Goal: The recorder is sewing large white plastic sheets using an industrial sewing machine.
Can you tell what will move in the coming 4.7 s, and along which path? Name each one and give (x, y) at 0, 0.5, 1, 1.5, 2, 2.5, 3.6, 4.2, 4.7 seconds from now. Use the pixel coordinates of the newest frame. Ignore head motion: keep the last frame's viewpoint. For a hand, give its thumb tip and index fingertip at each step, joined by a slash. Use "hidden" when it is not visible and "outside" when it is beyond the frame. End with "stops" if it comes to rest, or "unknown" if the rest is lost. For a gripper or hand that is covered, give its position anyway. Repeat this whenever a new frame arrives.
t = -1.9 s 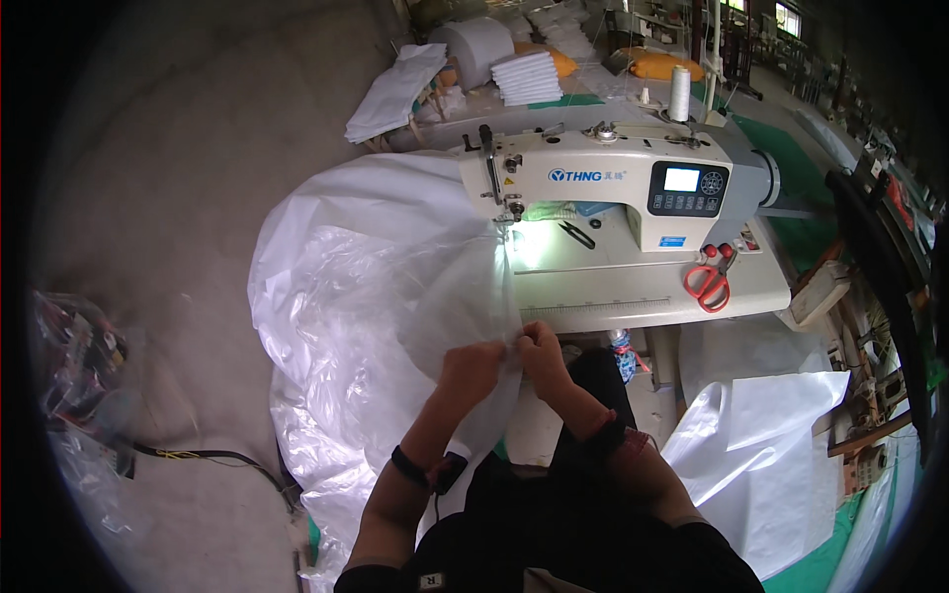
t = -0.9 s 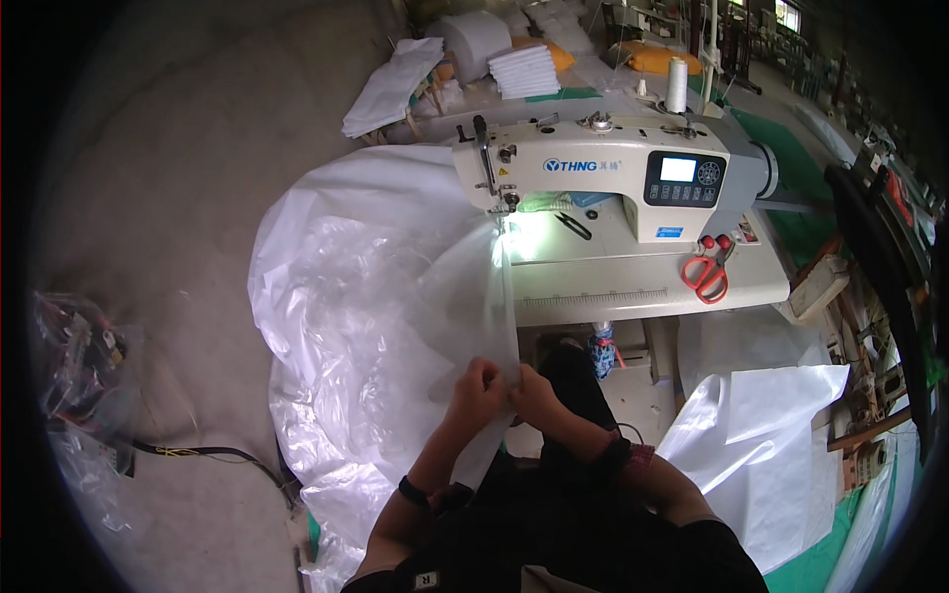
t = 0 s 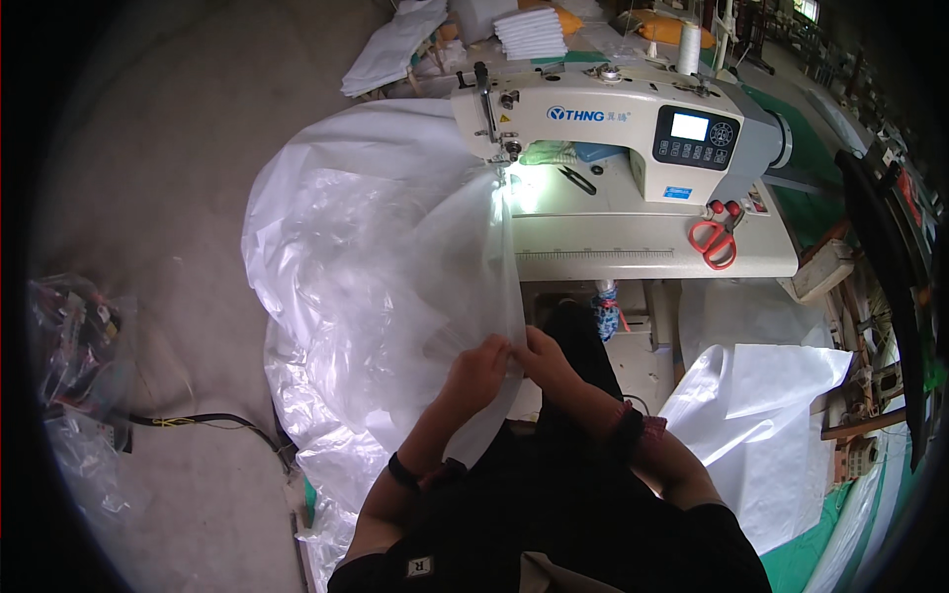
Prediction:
large white translucent plastic sheet: (385, 289) (382, 293) (370, 284) (374, 276) (379, 259) (386, 238) (396, 264) (401, 273) (407, 274)
left hand: (500, 353)/(499, 351) (547, 459)/(554, 453) (478, 443)/(483, 425) (502, 415)/(503, 391) (377, 272)/(363, 249) (377, 224)/(361, 210) (551, 368)/(546, 369) (515, 368)/(507, 358) (537, 374)/(543, 363)
right hand: (517, 351)/(506, 347) (525, 328)/(523, 301) (503, 330)/(500, 301) (506, 307)/(514, 267) (503, 284)/(512, 248) (507, 230)/(510, 209) (541, 328)/(534, 327) (544, 326)/(532, 323) (551, 324)/(536, 319)

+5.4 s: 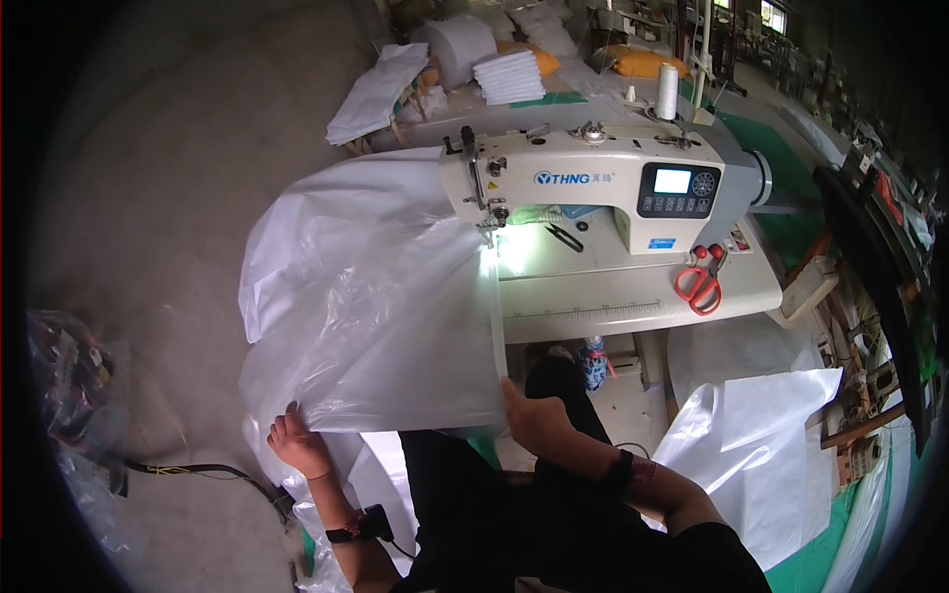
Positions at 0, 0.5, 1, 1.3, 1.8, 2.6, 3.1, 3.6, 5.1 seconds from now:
large white translucent plastic sheet: (371, 311) (361, 284) (357, 254) (358, 239) (359, 238) (351, 254) (350, 252) (344, 257) (336, 300)
left hand: (299, 420)/(298, 405) (324, 341)/(324, 328) (343, 316)/(338, 313) (344, 307)/(338, 305) (322, 290)/(311, 284) (484, 268)/(472, 264) (485, 274)/(484, 265) (487, 257)/(475, 259) (455, 360)/(452, 351)
right hand: (516, 417)/(513, 380) (504, 358)/(505, 330) (502, 306)/(502, 281) (500, 285)/(498, 261) (508, 284)/(500, 274) (499, 272)/(505, 276) (497, 261)/(503, 265) (501, 260)/(504, 264) (463, 348)/(453, 361)

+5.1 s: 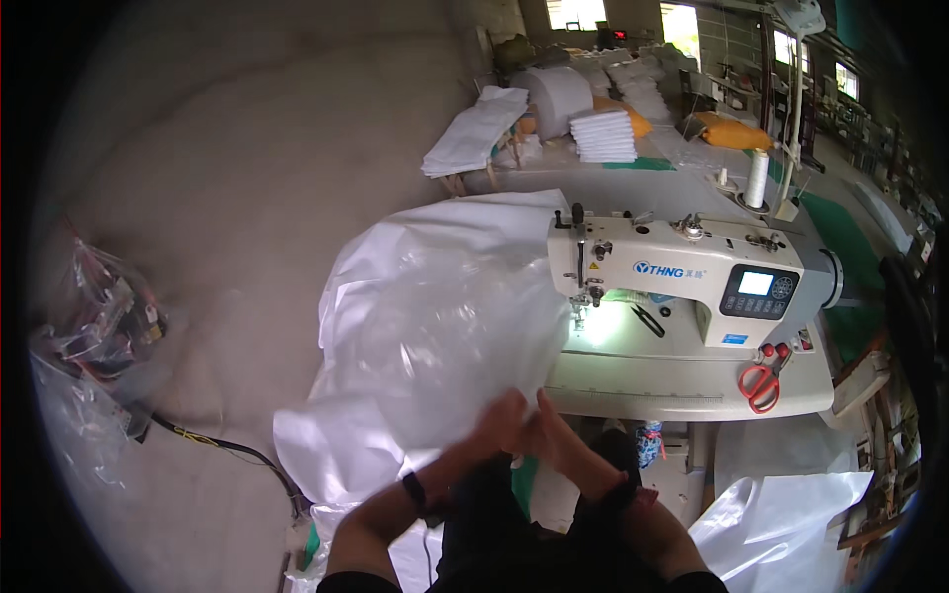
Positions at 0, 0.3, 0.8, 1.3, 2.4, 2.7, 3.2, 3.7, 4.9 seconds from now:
large white translucent plastic sheet: (423, 341) (448, 370) (450, 360) (437, 377) (418, 350) (431, 363) (415, 358) (417, 356) (437, 326)
left hand: (522, 418)/(520, 409) (554, 528)/(580, 492) (496, 322)/(483, 301) (401, 354)/(393, 337) (517, 342)/(527, 334) (491, 486)/(508, 485) (504, 333)/(488, 313) (481, 344)/(481, 335) (532, 404)/(530, 387)
right hand: (533, 409)/(520, 418) (594, 457)/(591, 461) (578, 489)/(576, 475) (511, 514)/(504, 505) (567, 462)/(559, 462) (578, 434)/(563, 445) (493, 542)/(490, 540) (517, 326)/(515, 312) (581, 416)/(589, 416)

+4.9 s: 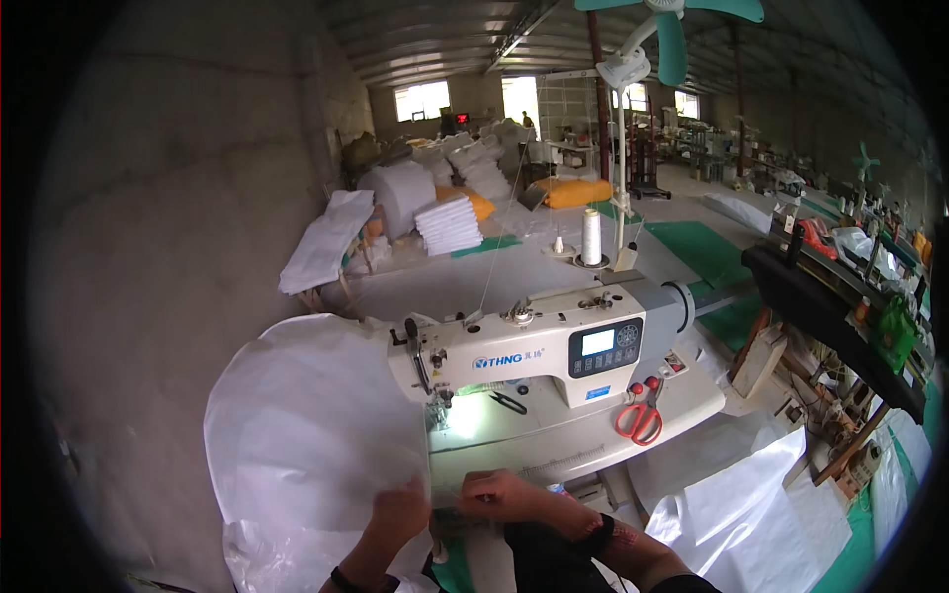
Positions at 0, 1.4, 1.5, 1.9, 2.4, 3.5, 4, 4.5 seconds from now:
large white translucent plastic sheet: (314, 452) (301, 487) (301, 487) (301, 487) (312, 482) stops
left hand: (422, 505)/(416, 491) (296, 423)/(305, 410) (289, 405)/(299, 393) (315, 394)/(319, 385) (414, 375)/(412, 361) (394, 377)/(399, 379) (425, 344)/(428, 342) (406, 338)/(413, 342)
right hand: (465, 506)/(473, 504) (719, 302)/(718, 296) (718, 278)/(716, 271) (702, 287)/(687, 293) (709, 304)/(709, 318) (642, 348)/(638, 340) (613, 446)/(593, 434) (589, 487)/(576, 472)

